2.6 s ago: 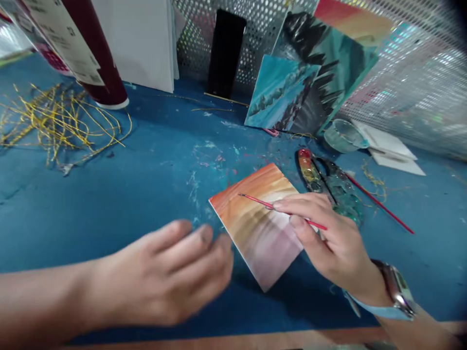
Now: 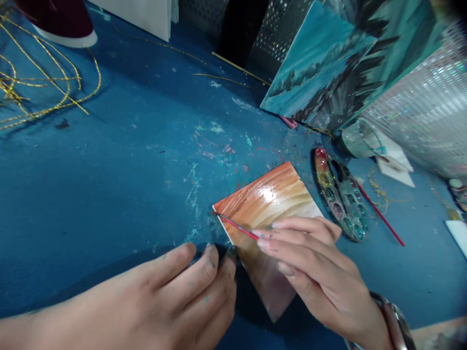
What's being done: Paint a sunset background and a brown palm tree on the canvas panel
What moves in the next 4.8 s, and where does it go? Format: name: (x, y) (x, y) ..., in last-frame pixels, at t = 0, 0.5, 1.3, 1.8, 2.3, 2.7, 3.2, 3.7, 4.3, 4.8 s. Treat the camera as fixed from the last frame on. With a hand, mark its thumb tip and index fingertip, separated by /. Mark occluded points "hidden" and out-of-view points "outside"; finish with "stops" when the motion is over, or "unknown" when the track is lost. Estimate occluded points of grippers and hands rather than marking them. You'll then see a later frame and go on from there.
short red paintbrush: (261, 240) (271, 237) (281, 227) (285, 222) (280, 232) (276, 241) (269, 253) (276, 274) (301, 229) (311, 215)
right hand: (288, 253)/(260, 245) (299, 254)/(271, 244) (314, 250)/(282, 239) (315, 233)/(292, 221) (308, 243)/(281, 230) (318, 240)/(287, 227) (306, 271)/(270, 255) (324, 288)/(279, 266) (329, 257)/(295, 242) (328, 250)/(298, 239)

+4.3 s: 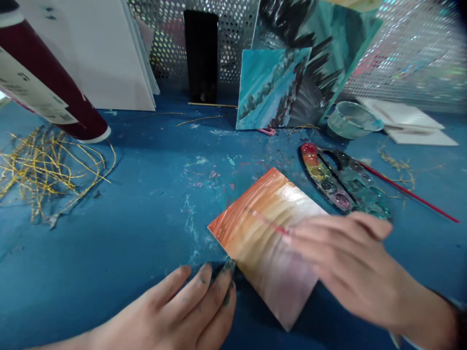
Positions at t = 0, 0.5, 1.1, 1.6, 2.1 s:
short red paintbrush: (286, 232) (296, 217) (288, 220) (271, 278) (257, 262)
left hand: (207, 323)/(230, 303) (216, 320)/(233, 301) (212, 322)/(232, 302) (216, 326)/(233, 302) (218, 332)/(234, 300)
right hand: (315, 255)/(283, 246) (319, 248)/(289, 242) (311, 246)/(286, 239) (317, 280)/(276, 269) (287, 268)/(257, 262)

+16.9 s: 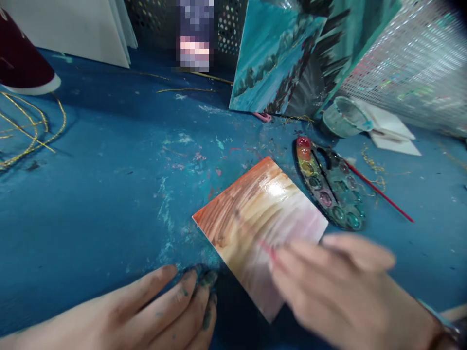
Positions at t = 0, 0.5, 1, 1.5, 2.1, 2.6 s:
short red paintbrush: (270, 252) (259, 300) (268, 253) (401, 159) outside (377, 208)
right hand: (291, 262)/(277, 259) (290, 305)/(272, 311) (296, 293)/(262, 280) (399, 167)/(373, 166) outside/(447, 113) (386, 222)/(362, 215)

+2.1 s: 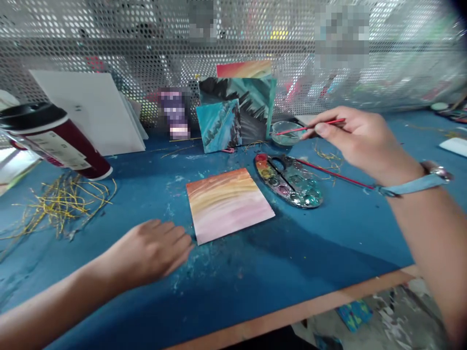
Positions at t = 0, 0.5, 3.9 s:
short red paintbrush: (308, 127) (314, 187) (311, 197)
long red paintbrush: (334, 175) (334, 175) (310, 86)
left hand: (190, 247)/(182, 252) (182, 195)/(184, 181) (184, 202)/(190, 191)
right hand: (312, 125)/(303, 126) (326, 194)/(316, 196) (312, 73)/(313, 81)

